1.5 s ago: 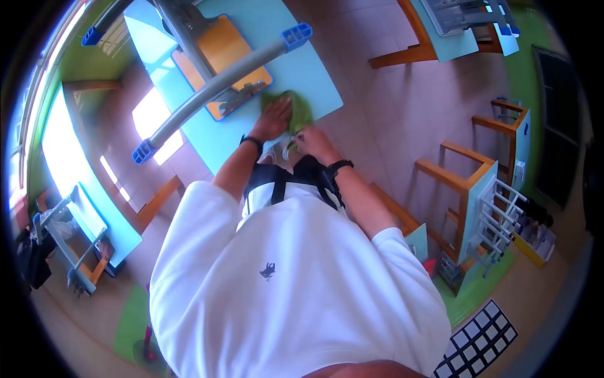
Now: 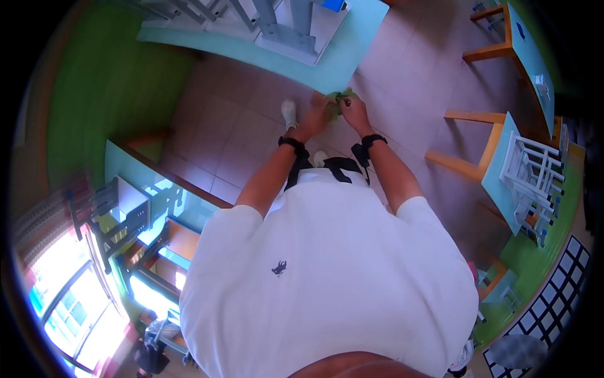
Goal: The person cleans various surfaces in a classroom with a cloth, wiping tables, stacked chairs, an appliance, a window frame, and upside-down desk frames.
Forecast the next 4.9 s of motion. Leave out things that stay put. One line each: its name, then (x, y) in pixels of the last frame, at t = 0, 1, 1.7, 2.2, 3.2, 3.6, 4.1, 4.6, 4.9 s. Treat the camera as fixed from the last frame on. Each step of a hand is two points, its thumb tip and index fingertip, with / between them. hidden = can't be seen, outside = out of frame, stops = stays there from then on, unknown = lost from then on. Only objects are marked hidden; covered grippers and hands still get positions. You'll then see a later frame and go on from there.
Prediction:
green cleaning cloth: (337, 101) (331, 83) (284, 64) (206, 43) (277, 65) (205, 45) (206, 46) (191, 41) (160, 39)
left hand: (331, 112)/(333, 102) (321, 101)/(331, 81) (270, 76)/(279, 63) (199, 53)/(199, 41) (247, 68)/(266, 62) (182, 57)/(195, 48) (189, 52)/(202, 42) (178, 48)/(185, 41) (151, 44)/(153, 39)
right hand: (341, 103)/(344, 102) (334, 103)/(332, 95) (282, 86)/(278, 73) (206, 61)/(204, 52) (260, 76)/(278, 63) (200, 58)/(207, 47) (200, 61)/(208, 47) (182, 57)/(190, 48) (157, 55)/(161, 45)

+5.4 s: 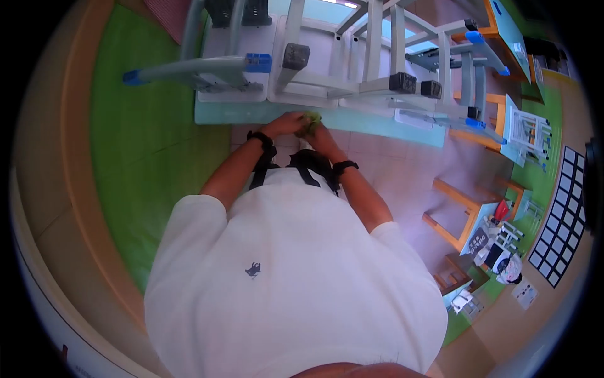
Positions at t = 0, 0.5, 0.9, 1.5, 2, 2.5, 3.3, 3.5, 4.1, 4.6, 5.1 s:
green cleaning cloth: (310, 122) (328, 97) (297, 90) (298, 93) (312, 99) (299, 93) (293, 90) (308, 88) (405, 137) (414, 102) (409, 100)
left hand: (307, 119)/(306, 116) (288, 108)/(284, 95) (293, 87)/(279, 65) (293, 86)/(280, 49) (297, 86)/(281, 51) (288, 87)/(281, 49) (284, 86)/(279, 47) (284, 89)/(278, 46) (309, 146)/(313, 126) (426, 113)/(417, 76) (419, 78)/(404, 78)
right hand: (305, 137)/(307, 123) (332, 107)/(340, 87) (295, 94)/(305, 78) (297, 104)/(312, 79) (310, 108)/(320, 103) (295, 103)/(312, 87) (290, 91)/(303, 73) (309, 97)/(318, 78) (407, 138)/(416, 130) (411, 116)/(427, 98) (412, 117)/(419, 98)

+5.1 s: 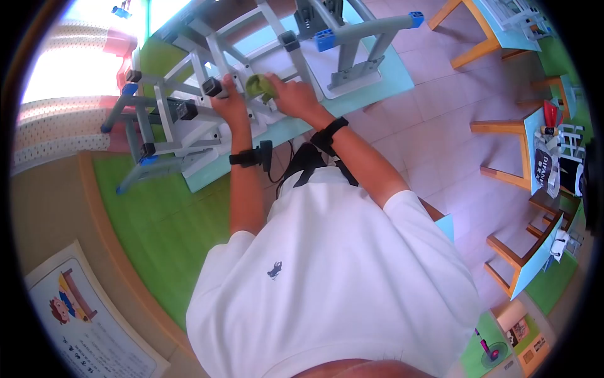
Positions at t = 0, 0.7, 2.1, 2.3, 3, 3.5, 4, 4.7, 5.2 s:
green cleaning cloth: (261, 88) (405, 41) outside outside (355, 7) (368, 26) (386, 27) (385, 21) outside
left hand: (228, 76)/(229, 84) (334, 90)/(325, 71) (357, 54)/(340, 50) (355, 49)/(338, 54) (342, 54)/(318, 58) (349, 49)/(334, 53) (347, 58)/(335, 59) (394, 44)/(381, 50) (392, 44)/(381, 48)
right hand: (281, 97)/(271, 76) (397, 54)/(401, 46) outside outside (348, 5)/(342, 4) (366, 20)/(360, 17) (387, 28)/(372, 18) (391, 19)/(382, 17) outside

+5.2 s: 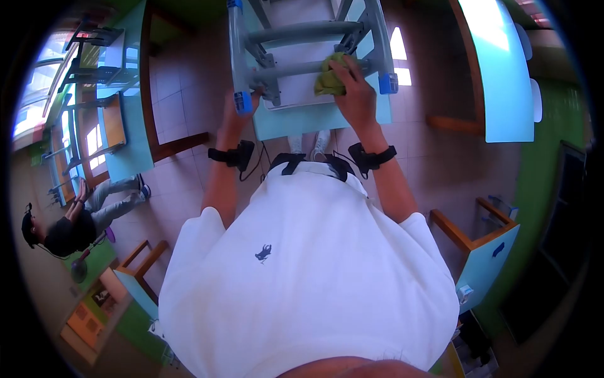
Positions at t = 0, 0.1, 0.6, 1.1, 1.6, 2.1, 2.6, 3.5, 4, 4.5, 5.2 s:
green cleaning cloth: (332, 76) (349, 77) (269, 85) (315, 78) (328, 80) (325, 137) (437, 168) (491, 117) (493, 127) (498, 130) (528, 128)
left hand: (261, 88)/(254, 72) (263, 89)/(257, 73) (262, 92)/(256, 72) (260, 90)/(256, 76) (260, 89)/(256, 74) (293, 144)/(282, 125) (438, 161)/(439, 162) (493, 108)/(494, 105) (490, 135)/(495, 126) (498, 142)/(499, 127) (529, 130)/(528, 123)
right hand: (340, 89)/(332, 64) (355, 95)/(347, 69) (284, 100)/(263, 80) (320, 94)/(309, 71) (330, 99)/(327, 70) (336, 134)/(324, 117) (446, 173)/(447, 161) (491, 133)/(487, 132) (486, 139)/(478, 144) (512, 153)/(507, 150) (529, 151)/(529, 141)

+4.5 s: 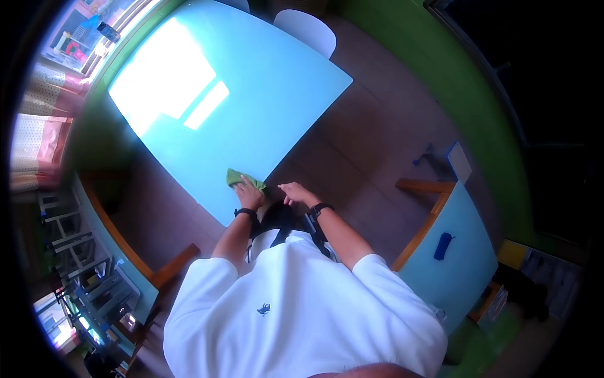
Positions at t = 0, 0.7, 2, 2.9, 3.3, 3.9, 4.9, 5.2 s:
green cleaning cloth: (243, 180) (318, 85) (326, 90) (354, 74) (332, 7) outside outside outside
left hand: (260, 191)/(241, 176) (321, 85)/(316, 76) (334, 95)/(313, 86) (351, 72)/(342, 72) (330, 6)/(320, 7) outside outside outside
right hand: (281, 185)/(278, 185) (333, 122)/(318, 111) (345, 40)/(333, 37) (349, 17)/(343, 18) outside outside outside unknown

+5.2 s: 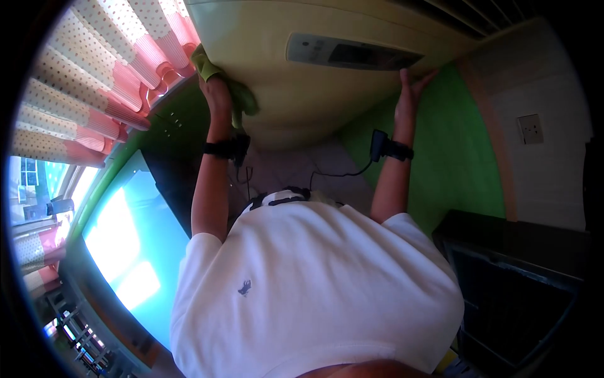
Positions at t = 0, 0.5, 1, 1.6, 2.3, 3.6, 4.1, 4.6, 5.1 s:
green cleaning cloth: (222, 81) (233, 74) (237, 63) (199, 88) (159, 222) (125, 191) (142, 245) (112, 201) (154, 236)
left hand: (205, 62)/(209, 52) (262, 82)/(221, 63) (270, 74)/(225, 51) (184, 83)/(206, 77) (158, 225)/(159, 222) (187, 244)/(179, 267) (189, 243)/(181, 267) (188, 243)/(180, 265) (179, 252)/(179, 271)

